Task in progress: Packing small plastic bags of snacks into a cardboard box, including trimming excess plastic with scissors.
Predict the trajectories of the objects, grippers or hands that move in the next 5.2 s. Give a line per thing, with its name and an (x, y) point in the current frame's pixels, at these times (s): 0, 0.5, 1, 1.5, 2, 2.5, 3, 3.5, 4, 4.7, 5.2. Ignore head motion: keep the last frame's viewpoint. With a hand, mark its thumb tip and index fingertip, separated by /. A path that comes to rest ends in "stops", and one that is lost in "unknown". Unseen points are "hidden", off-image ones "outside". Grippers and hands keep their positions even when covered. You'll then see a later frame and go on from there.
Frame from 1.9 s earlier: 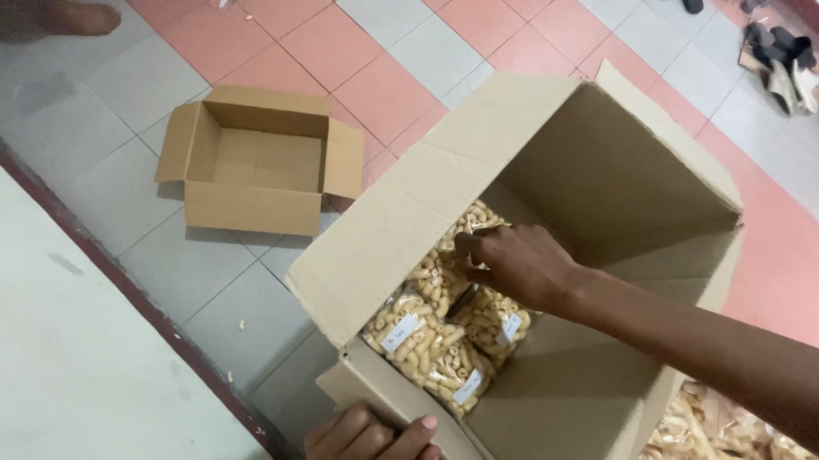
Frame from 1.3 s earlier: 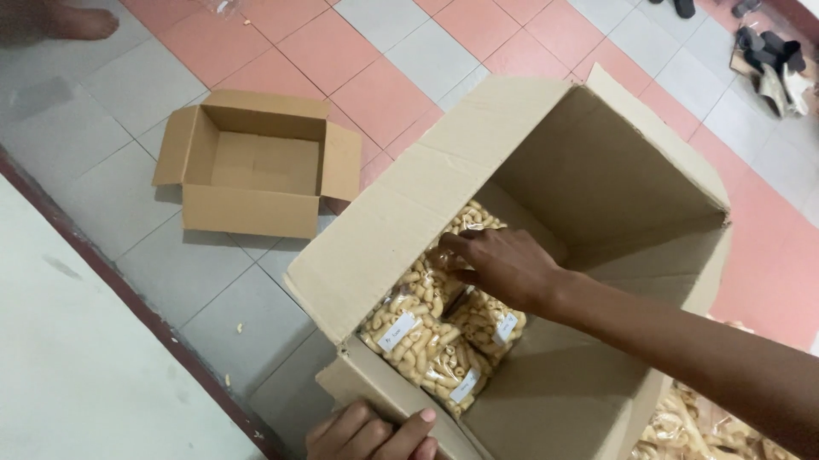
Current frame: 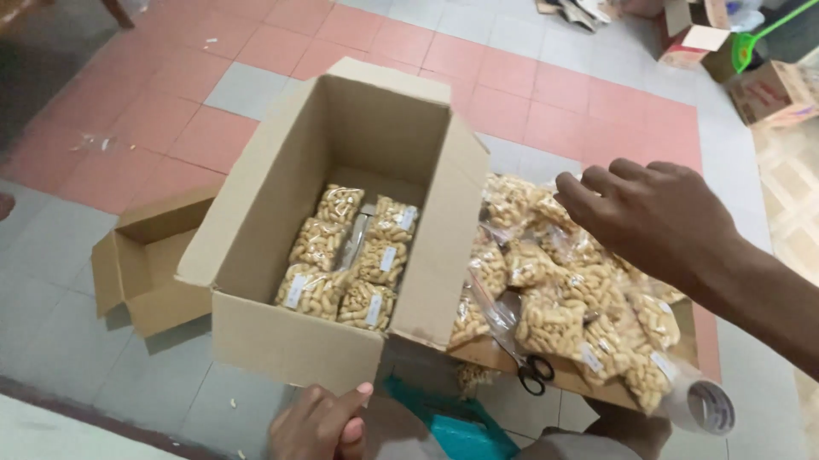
clear zip bag of macaroni snacks: (591, 282) (591, 282) (591, 282) (586, 285) (623, 285) (590, 363) (563, 429) (559, 449) outside outside outside
left hand: (355, 416)/(365, 382) (424, 458)/(429, 418) outside/(423, 429) outside/(454, 438) (506, 361)/(512, 336) (580, 379)/(563, 310) (563, 397)/(566, 389) (580, 419)/(576, 391) (599, 439)/(602, 421) (606, 451)/(598, 438) (610, 452)/(588, 456)
right hand: (591, 203)/(572, 184) (648, 271)/(651, 256) (591, 288)/(610, 282) (595, 286)/(610, 279) (662, 292)/(671, 279) (570, 370)/(556, 372) (663, 421)/(621, 357) (582, 411)/(576, 404) (592, 433)/(589, 437) (597, 447)/(585, 444) (596, 451)/(597, 457)

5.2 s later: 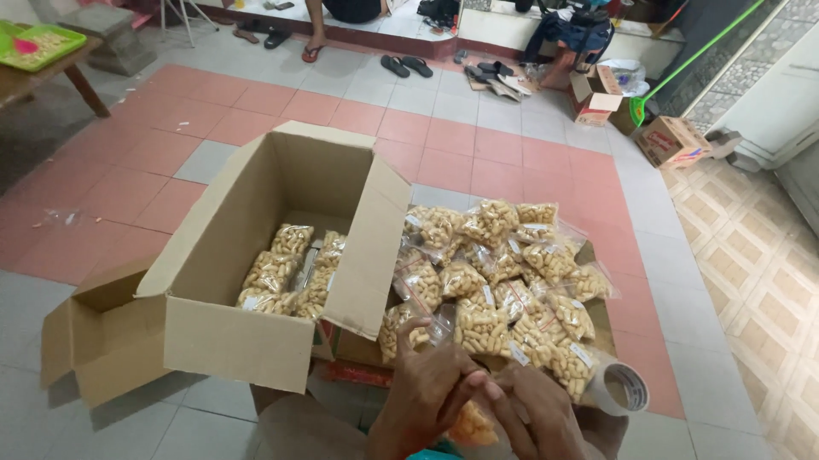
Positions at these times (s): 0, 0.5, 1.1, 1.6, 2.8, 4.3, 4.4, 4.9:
clear zip bag of macaroni snacks: (471, 420) (477, 425) (460, 401) (459, 409) (459, 399) (441, 385) (449, 393) (456, 380)
left hand: (478, 367)/(474, 383) (482, 372)/(480, 384) (464, 357)/(454, 374) (469, 359)/(450, 379) (465, 352)/(464, 355) (451, 346)/(437, 361) (454, 351)/(451, 355) (465, 353)/(464, 357)
right hand: (487, 386)/(491, 393) (492, 389)/(496, 396) (472, 373)/(483, 392) (472, 383)/(470, 365) (472, 366)/(466, 374) (469, 377)/(465, 383) (475, 372)/(467, 375) (467, 367)/(468, 368)

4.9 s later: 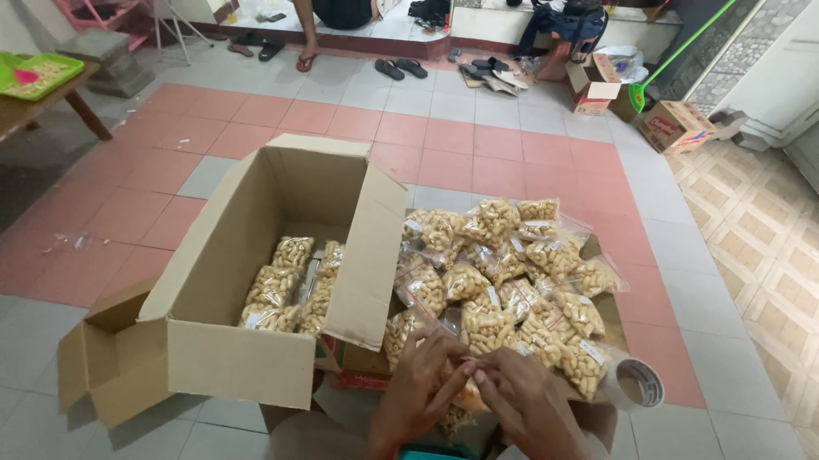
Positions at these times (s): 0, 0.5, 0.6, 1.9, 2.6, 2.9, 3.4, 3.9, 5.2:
clear zip bag of macaroni snacks: (463, 388) (466, 400) (466, 401) (450, 426) (448, 409) (434, 400) (433, 395) (456, 412) (462, 410)
left hand: (470, 361)/(469, 364) (463, 360)/(463, 375) (464, 359)/(461, 379) (455, 381)/(448, 396) (450, 369)/(450, 375) (434, 350)/(438, 359) (422, 345)/(431, 363) (457, 355)/(453, 378) (470, 369)/(454, 380)
right hand: (473, 374)/(475, 375) (472, 377)/(477, 387) (471, 382)/(469, 378) (455, 404)/(474, 419) (453, 394)/(470, 409) (447, 390)/(471, 403) (446, 401)/(472, 414) (464, 387)/(467, 381) (469, 382)/(486, 404)

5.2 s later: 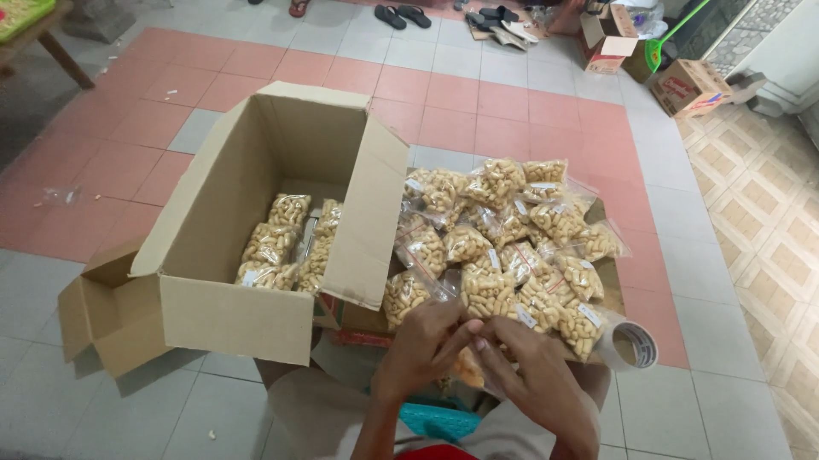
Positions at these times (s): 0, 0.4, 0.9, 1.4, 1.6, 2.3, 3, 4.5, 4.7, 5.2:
clear zip bag of macaroni snacks: (468, 367) (472, 370) (460, 369) (465, 397) (462, 390) (449, 386) (462, 382) (449, 359) (446, 354) (431, 355)
left hand: (478, 326)/(460, 337) (484, 326)/(466, 348) (468, 321)/(452, 339) (485, 351)/(450, 365) (477, 345)/(464, 362) (427, 329)/(454, 369) (483, 346)/(463, 361) (447, 314)/(446, 330) (434, 313)/(438, 327) (414, 314)/(419, 332)
right hand: (476, 339)/(492, 361) (477, 342)/(488, 362) (467, 346)/(480, 366) (478, 364)/(489, 380) (469, 363)/(473, 378) (454, 370)/(476, 387) (474, 366)/(484, 373) (456, 352)/(478, 374) (455, 357)/(471, 376) (462, 365)/(467, 380)

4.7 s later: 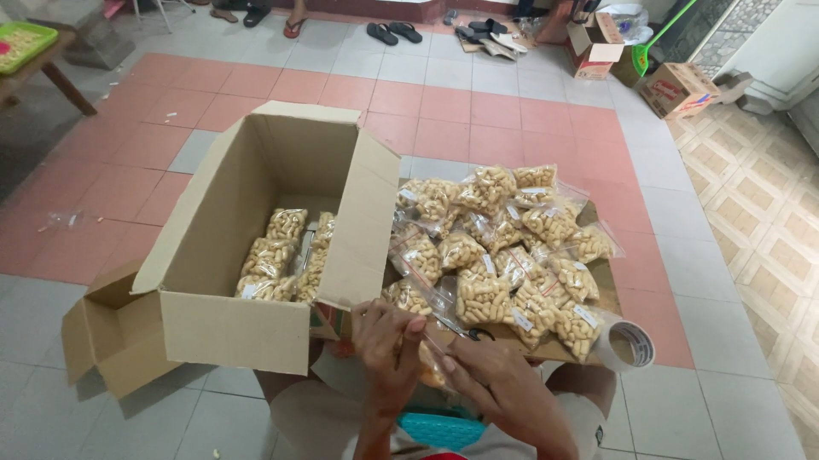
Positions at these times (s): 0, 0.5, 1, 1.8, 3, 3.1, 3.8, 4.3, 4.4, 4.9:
clear zip bag of macaroni snacks: (433, 359) (418, 361) (416, 361) (474, 363) (487, 350) (485, 349) (475, 341) (457, 329) (453, 323) (450, 312)
left hand: (418, 318)/(424, 333) (399, 320)/(406, 339) (395, 321)/(398, 340) (487, 396)/(476, 306) (499, 394)/(469, 344) (498, 390)/(469, 336) (493, 369)/(448, 328) (470, 348)/(431, 304) (468, 338)/(425, 307) (428, 314)/(418, 301)
right hand: (442, 362)/(459, 381) (449, 369)/(456, 385) (466, 376)/(468, 389) (497, 359)/(505, 361) (485, 303)/(510, 315) (480, 306)/(503, 319) (460, 316)/(464, 321) (447, 308)/(455, 303) (445, 310)/(451, 295) (496, 316)/(472, 282)

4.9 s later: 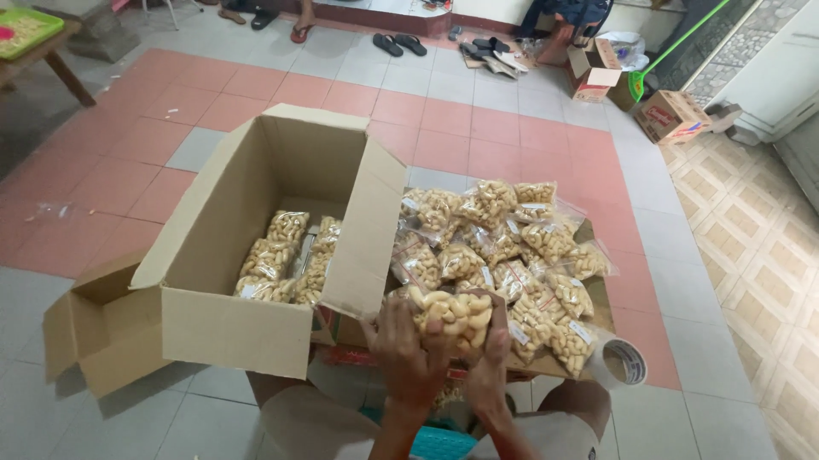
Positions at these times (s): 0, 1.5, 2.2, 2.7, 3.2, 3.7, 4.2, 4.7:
clear zip bag of macaroni snacks: (453, 321) (476, 325) (488, 341) (485, 340) (483, 347) (480, 354) (485, 349) (504, 347)
left hand: (433, 322)/(421, 309) (462, 324)/(454, 294) (460, 342)/(474, 317) (468, 333)/(474, 320) (450, 346)/(470, 325) (494, 375)/(471, 330) (460, 358)/(480, 323) (497, 339)/(493, 326)
right hand: (500, 327)/(475, 292) (480, 336)/(509, 336) (477, 349)/(503, 320) (493, 339)/(501, 326) (530, 347)/(498, 332) (498, 349)/(503, 335) (532, 334)/(506, 332) (529, 346)/(519, 334)

